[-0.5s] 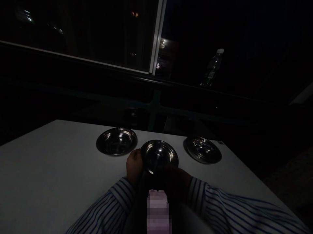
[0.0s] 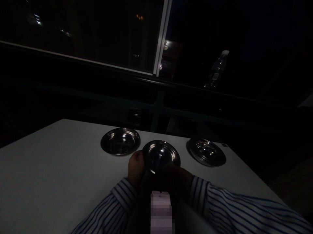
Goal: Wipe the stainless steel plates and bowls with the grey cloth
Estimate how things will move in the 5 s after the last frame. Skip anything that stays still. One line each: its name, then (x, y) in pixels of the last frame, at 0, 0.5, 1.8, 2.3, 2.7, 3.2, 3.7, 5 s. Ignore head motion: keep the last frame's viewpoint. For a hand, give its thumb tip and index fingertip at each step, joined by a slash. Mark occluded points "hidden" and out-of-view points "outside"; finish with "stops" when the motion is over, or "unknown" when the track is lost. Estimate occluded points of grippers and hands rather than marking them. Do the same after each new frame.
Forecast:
grey cloth: (165, 174) hidden (148, 149) (165, 137) (184, 154) (192, 163) (196, 154) (188, 152)
left hand: (143, 153)/(145, 152) (143, 153)/(148, 154) (143, 154)/(148, 152) (143, 153)/(148, 151) (140, 150)/(141, 149) (180, 151)/(176, 146) (196, 142)/(192, 142) (191, 138)/(187, 138)

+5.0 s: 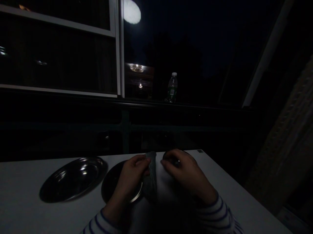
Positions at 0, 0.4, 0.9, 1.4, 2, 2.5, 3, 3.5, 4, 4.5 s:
grey cloth: (151, 174) (158, 169) (159, 171) (157, 174) (157, 164) (159, 174) (154, 176) (154, 167) (152, 166) (149, 178)
left hand: (151, 157)/(150, 157) (159, 164)/(154, 155) (143, 153)/(145, 154) (141, 150)/(143, 150) (148, 150)/(147, 150) (159, 164)/(160, 158) (145, 159)/(146, 155) (126, 150)/(124, 146) (128, 152)/(127, 153) (140, 154)/(141, 154)
right hand: (164, 162)/(165, 158) (160, 163)/(156, 163) (173, 156)/(167, 156) (177, 157)/(173, 151) (165, 160)/(160, 156) (161, 160)/(160, 150) (172, 154)/(170, 149) (186, 150)/(185, 146) (181, 154)/(178, 153) (176, 166)/(171, 158)

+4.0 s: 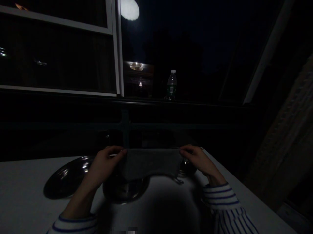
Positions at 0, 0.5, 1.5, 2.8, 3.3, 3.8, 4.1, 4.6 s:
grey cloth: (152, 164) (148, 175) (155, 165) (149, 169) (154, 160) (153, 159) (151, 159) (158, 156)
left hand: (127, 150)/(127, 151) (139, 152)/(141, 152) (149, 164)/(152, 161) (138, 153)/(139, 148) (146, 156)/(139, 144) (145, 161)/(144, 150) (146, 160)/(147, 155) (160, 169)/(158, 159)
right hand: (181, 151)/(177, 151) (175, 163)/(170, 155) (172, 157)/(167, 154) (167, 155)/(164, 142) (164, 152)/(167, 139) (162, 161)/(160, 144) (165, 152)/(164, 143) (162, 150)/(162, 141)

